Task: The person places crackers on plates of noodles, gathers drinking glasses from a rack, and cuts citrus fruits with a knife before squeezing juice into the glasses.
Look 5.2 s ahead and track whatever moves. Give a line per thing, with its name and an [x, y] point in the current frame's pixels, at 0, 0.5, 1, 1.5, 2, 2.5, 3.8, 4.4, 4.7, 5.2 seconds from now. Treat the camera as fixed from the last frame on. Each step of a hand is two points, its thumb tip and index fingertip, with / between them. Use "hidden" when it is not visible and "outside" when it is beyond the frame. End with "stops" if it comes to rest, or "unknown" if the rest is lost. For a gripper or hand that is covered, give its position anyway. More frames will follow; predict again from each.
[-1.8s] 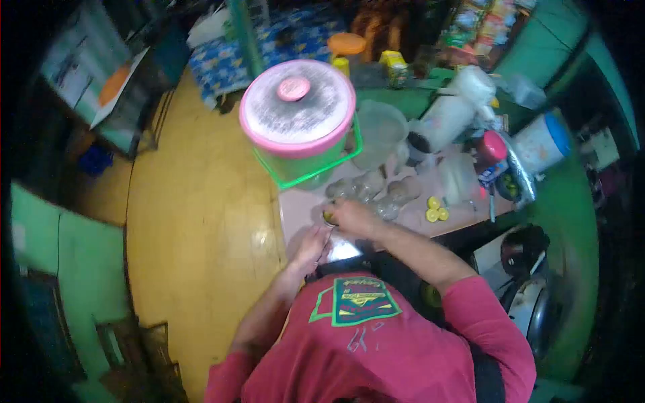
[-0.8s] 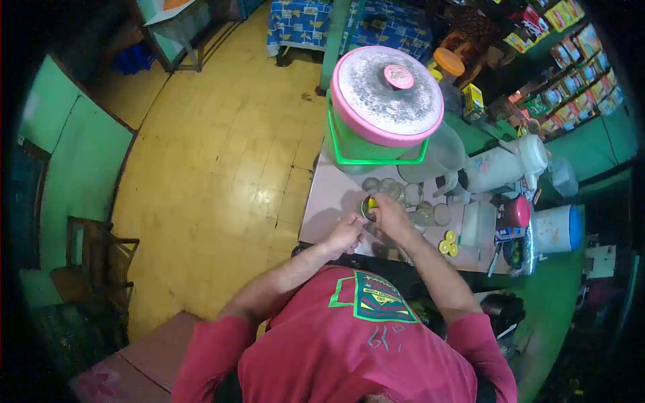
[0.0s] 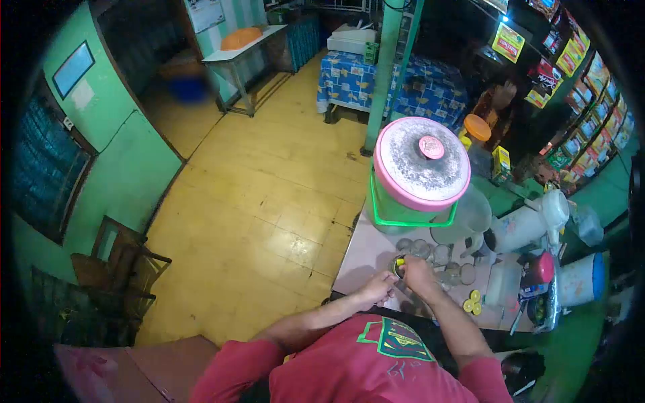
citrus half: [400, 263] [401, 264] [402, 266] [404, 263] [405, 258] [405, 260] [455, 336] hidden hidden hidden
citrus half: [477, 308] [477, 308] [477, 308] [477, 308] [477, 308] [477, 308] [477, 308] [481, 312] [441, 281] [397, 266]
right hand: [403, 272]/[407, 265] [405, 269]/[405, 262] [406, 270]/[401, 262] [407, 270]/[403, 268] [407, 266]/[406, 257] [410, 269]/[407, 262] [455, 339]/[455, 338] [480, 314]/[487, 307] [440, 288]/[451, 275] [401, 276]/[401, 263]

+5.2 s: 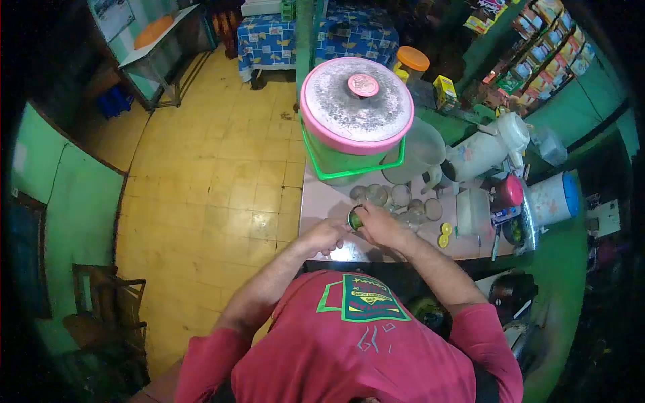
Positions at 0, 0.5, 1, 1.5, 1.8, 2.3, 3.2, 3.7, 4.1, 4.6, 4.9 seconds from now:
right hand: [362, 229]/[359, 215] [360, 222]/[363, 214] [365, 220]/[368, 211] [366, 222]/[362, 211] [362, 221]/[360, 212] [362, 221]/[367, 212] [368, 217]/[358, 206] [371, 216]/[361, 212] [368, 219]/[359, 209] [371, 217]/[361, 209] [369, 222]/[364, 215]

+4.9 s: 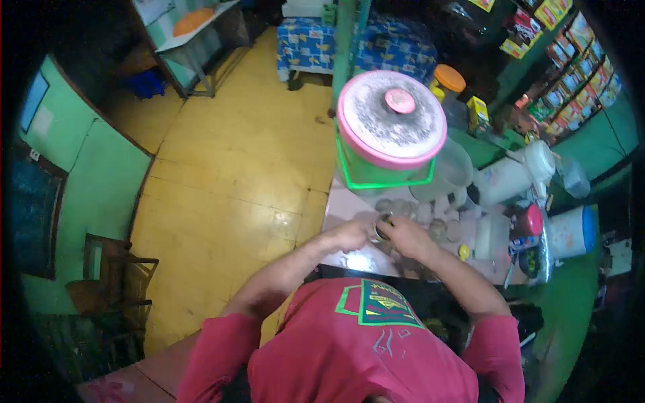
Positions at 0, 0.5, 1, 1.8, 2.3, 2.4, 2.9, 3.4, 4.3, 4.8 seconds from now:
small metal strainer: [384, 227] [383, 223] [383, 225] [383, 221] [382, 224] [384, 224] [397, 215] [412, 211] [397, 217] [401, 213]
citrus half: [386, 225] [386, 225] [384, 227] [386, 226] [388, 226] [388, 226] [434, 303] hidden hidden hidden
citrus half: [460, 263] [460, 263] [460, 263] [460, 263] [460, 263] [460, 263] [460, 263] [465, 259] [400, 220] [400, 211]
left hand: [367, 236]/[371, 239] [377, 227]/[375, 234] [372, 228]/[376, 231] [377, 225]/[371, 232] [371, 234]/[373, 237] [369, 232]/[368, 235] [383, 223]/[384, 229] [399, 222]/[402, 226] [388, 230]/[390, 230] [392, 219]/[391, 226]
right hand: [391, 236]/[387, 227] [389, 233]/[383, 221] [387, 233]/[383, 226] [384, 232]/[386, 228] [382, 234]/[381, 228] [389, 236]/[387, 228] [436, 302]/[435, 302] [463, 255]/[474, 256] [407, 225]/[403, 209] [404, 219]/[405, 205]

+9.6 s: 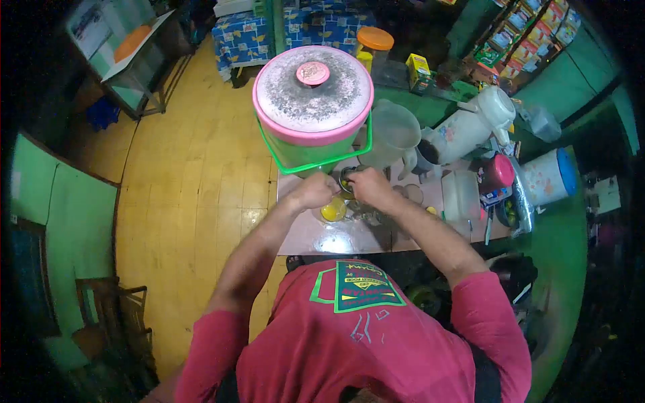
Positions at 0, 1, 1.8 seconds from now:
small metal strainer: [348, 180] [360, 187] [352, 187]
citrus half: [349, 181] [375, 211] hidden
left hand: [332, 190]/[338, 191] [342, 190]/[343, 201] [335, 195]/[334, 208]
right hand: [353, 185]/[350, 182] [378, 216]/[379, 211] [433, 218]/[438, 208]

